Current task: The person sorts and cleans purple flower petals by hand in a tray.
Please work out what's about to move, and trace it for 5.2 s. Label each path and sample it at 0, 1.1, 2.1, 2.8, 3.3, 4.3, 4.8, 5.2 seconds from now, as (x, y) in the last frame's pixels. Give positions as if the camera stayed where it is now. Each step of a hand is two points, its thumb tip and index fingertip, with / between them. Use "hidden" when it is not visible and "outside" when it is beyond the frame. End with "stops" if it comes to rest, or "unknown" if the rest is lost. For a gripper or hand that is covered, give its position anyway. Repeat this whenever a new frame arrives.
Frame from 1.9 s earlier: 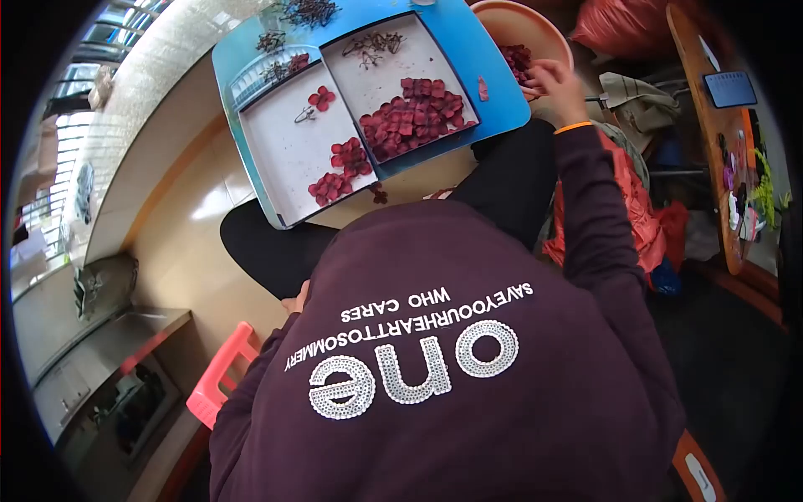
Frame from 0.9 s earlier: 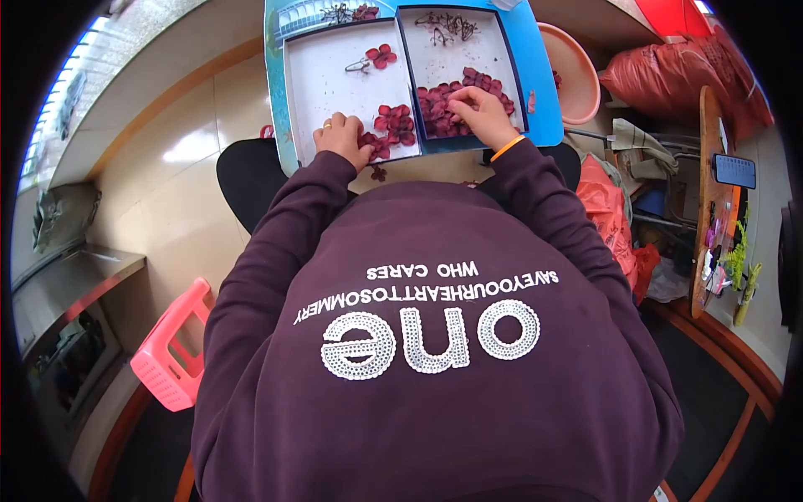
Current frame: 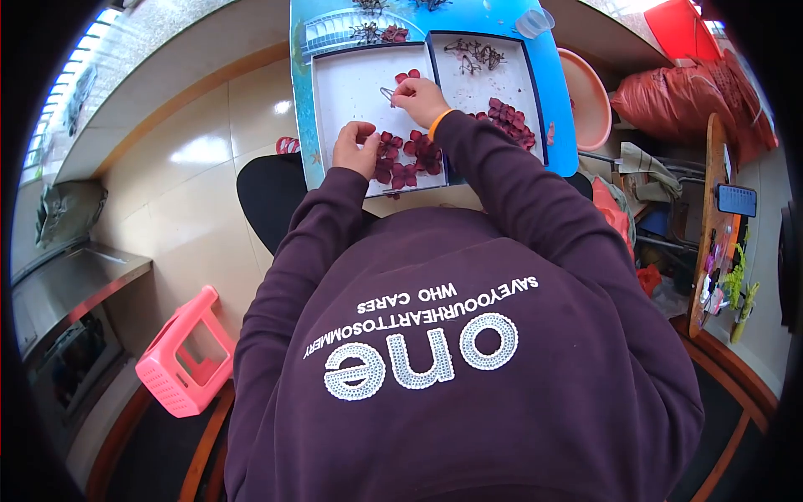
thin dark branched stem: (390, 94) (410, 150) (415, 168) (428, 201) (454, 200) (441, 180) (443, 195) (452, 192)
left hand: (375, 135)/(373, 129) (410, 139)/(413, 140) (412, 166)/(417, 169) (429, 204)/(429, 207) (406, 175)/(401, 175) (412, 175)/(409, 175) (411, 182)/(413, 179) (417, 189)/(417, 189)
right hand: (396, 99)/(396, 94) (433, 142)/(429, 138) (428, 171)/(425, 167) (445, 210)/(442, 211) (449, 212)/(447, 212) (437, 189)/(434, 189) (443, 200)/(440, 199) (441, 201)/(440, 201)

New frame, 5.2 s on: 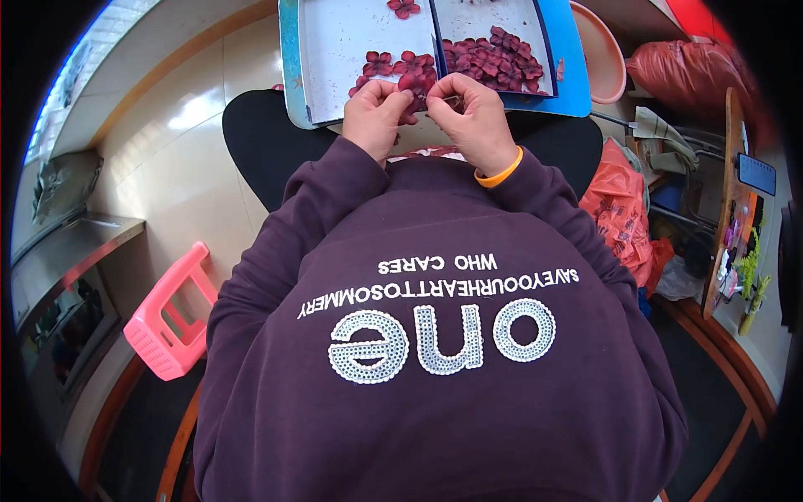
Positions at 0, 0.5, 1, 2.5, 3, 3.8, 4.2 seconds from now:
thin dark branched stem: (449, 103) (452, 104) (454, 105) (474, 101) (473, 115) (479, 115) (469, 121)
purple four-petal flower: (413, 88) (420, 88) (424, 93) (462, 83) (457, 90) (466, 92) (469, 89)
left hand: (407, 95)/(407, 95) (414, 87)/(414, 86) (414, 92)/(415, 92) (443, 107)/(453, 100) (444, 116)/(450, 107) (457, 122)/(464, 111) (456, 121)/(466, 111)
right hand: (434, 105)/(433, 104) (447, 106)/(444, 104) (443, 105)/(440, 102) (458, 101)/(461, 87) (458, 110)/(460, 95) (463, 112)/(467, 100) (465, 102)/(462, 87)

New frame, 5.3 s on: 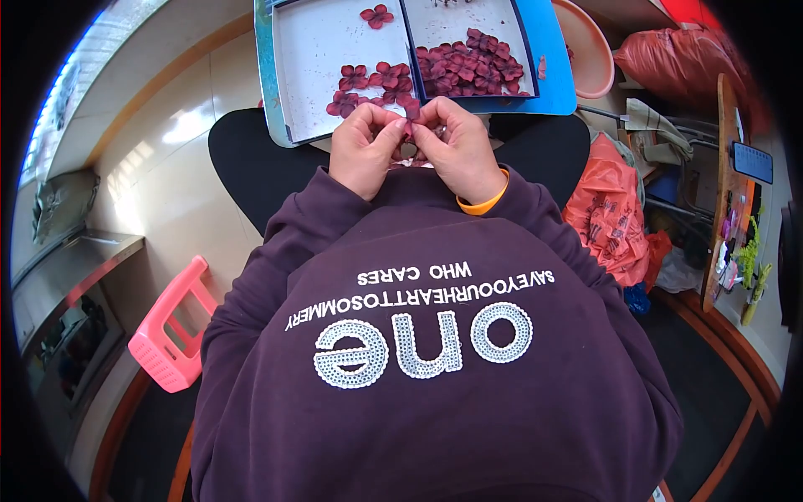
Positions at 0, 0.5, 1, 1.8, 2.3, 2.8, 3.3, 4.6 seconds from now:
thin dark branched stem: (409, 144) (408, 144) (402, 147) (395, 140) (397, 137) (411, 132) (429, 129) (411, 108)
purple four-petal flower: (410, 119) (415, 120) (393, 127) (409, 140) (395, 147) (404, 143) (411, 136) (380, 118)
purple four-petal flower: (348, 105) (348, 105) (348, 105) (348, 105) (348, 105) (348, 105) (368, 105) (381, 90)
left hand: (401, 125)/(403, 124) (398, 121)/(402, 118) (394, 125)/(400, 123) (393, 131)/(393, 135) (389, 131)/(391, 131) (378, 127)/(382, 120) (358, 92)/(361, 86) (377, 95)/(383, 98)
right hand: (417, 132)/(414, 126) (421, 124)/(420, 117) (421, 127)/(418, 116) (411, 140)/(406, 134) (406, 136)/(403, 135) (407, 135)/(405, 136) (425, 131)/(423, 131) (401, 111)/(398, 110)

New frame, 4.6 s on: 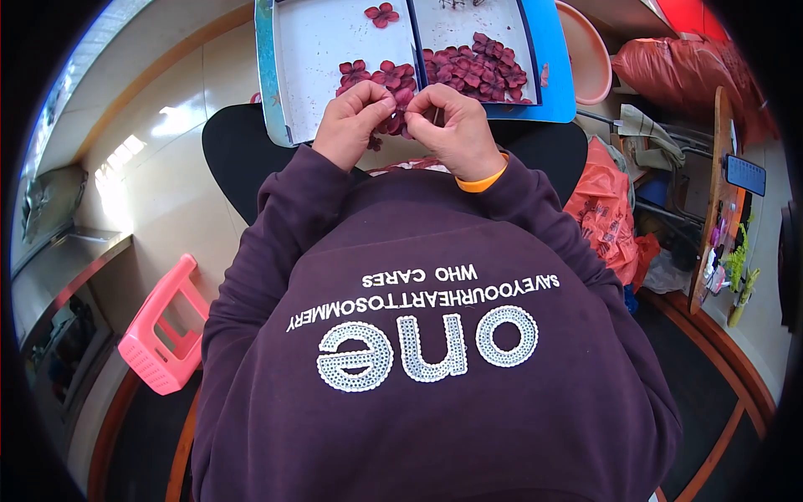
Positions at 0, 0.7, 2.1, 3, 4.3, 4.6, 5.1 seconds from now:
thin dark branched stem: (424, 118) (424, 126) (429, 127) (391, 115) (408, 118) (409, 122) (405, 135)
purple four-petal flower: (391, 127) hidden (431, 144) (401, 128) (406, 138) hidden hidden
purple four-petal flower: (397, 99) (405, 110) (411, 117) (391, 105) hidden hidden hidden
left hand: (389, 102)/(394, 105) (399, 118)/(401, 111) (397, 132)/(401, 129) (376, 116)/(386, 122) (395, 122)/(405, 115) (399, 122)/(404, 117) (400, 131)/(402, 131)
right hand: (414, 121)/(411, 120) (415, 121)/(412, 122) (424, 120)/(428, 108) (440, 111)/(428, 101) (419, 125)/(418, 120) (419, 125)/(420, 123) (413, 139)/(417, 139)

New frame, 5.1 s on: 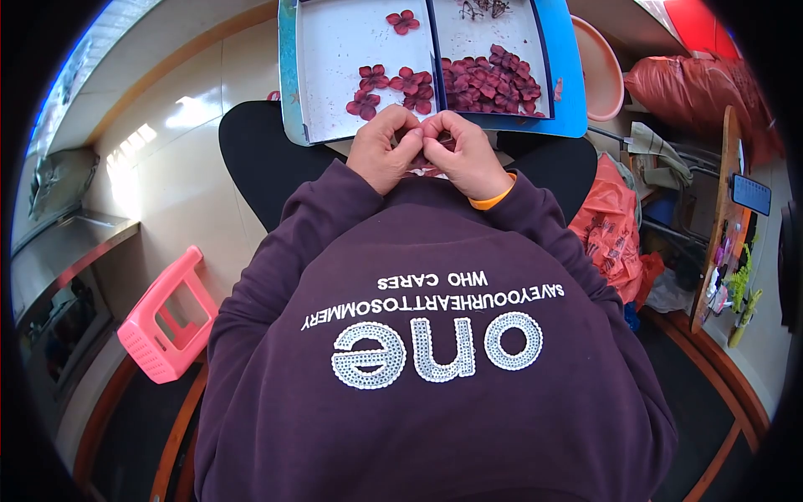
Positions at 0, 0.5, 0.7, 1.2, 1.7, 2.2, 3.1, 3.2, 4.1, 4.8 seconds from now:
thin dark branched stem: (422, 141) (420, 134) (422, 134) (432, 135) (408, 119) (424, 126) (435, 124) (437, 124) (449, 124) (441, 119)
purple four-petal flower: hidden hidden hidden (419, 146) (389, 137) hidden hidden hidden hidden hidden
purple four-petal flower: (363, 105) (363, 105) (363, 105) (365, 99) (385, 100) (400, 119) (407, 106) (409, 106) (426, 113) (422, 113)
left hand: (417, 136)/(419, 136) (412, 129)/(412, 130) (412, 130)/(414, 131) (351, 98)/(343, 94) (377, 107)/(373, 92) (395, 119)/(406, 103) (402, 116)/(407, 111) (403, 117)/(406, 110) (414, 131)/(429, 118) (405, 119)/(408, 109)
right hand: (428, 145)/(433, 145) (425, 133)/(425, 133) (429, 133)/(427, 133) (430, 139)/(429, 140) (406, 124)/(409, 126) (412, 134)/(410, 132) (424, 123)/(423, 118) (425, 120)/(423, 117) (434, 121)/(432, 116) (431, 117)/(428, 102)

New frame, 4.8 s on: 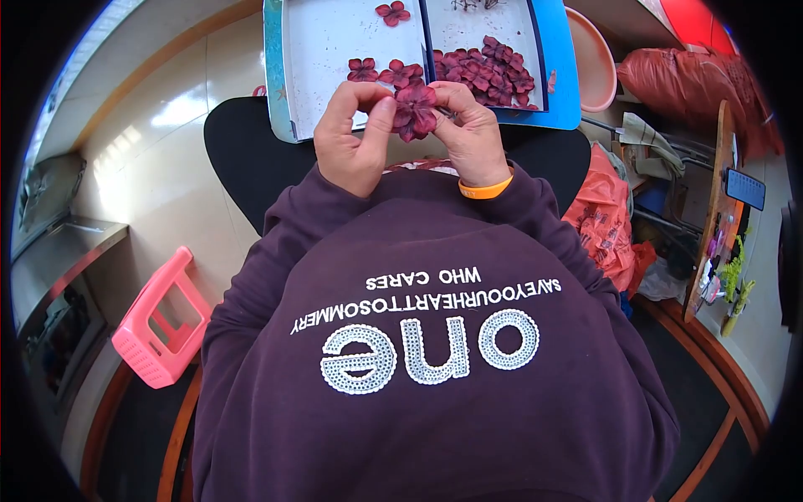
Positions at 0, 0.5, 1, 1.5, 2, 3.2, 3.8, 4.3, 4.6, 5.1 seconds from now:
thin dark branched stem: (434, 115) (431, 119) (416, 124) (410, 105) (405, 108) (411, 126) (408, 130) (432, 122) (442, 124) (427, 127)
purple four-petal flower: hidden hidden hidden hidden hidden (424, 151) (430, 162) (443, 154) (443, 151) (431, 152)
purple four-petal flower: (415, 109) (412, 116) (411, 129) (402, 116) (397, 122) hidden hidden hidden hidden hidden
left hand: (398, 116)/(400, 107) (400, 124)/(401, 120) (399, 132)/(401, 130) (386, 115)/(388, 112) (388, 118)/(390, 117) (394, 106)/(402, 111) (396, 115)/(398, 122) (371, 84)/(363, 91) (357, 63)/(341, 63) (360, 72)/(367, 75)
right hand: (424, 113)/(421, 97) (421, 122)/(414, 110) (414, 129)/(412, 121) (444, 97)/(440, 88) (422, 119)/(419, 116) (415, 119)/(415, 115) (411, 125)/(411, 123) (428, 120)/(426, 119) (437, 121)/(434, 121) (423, 125)/(420, 124)

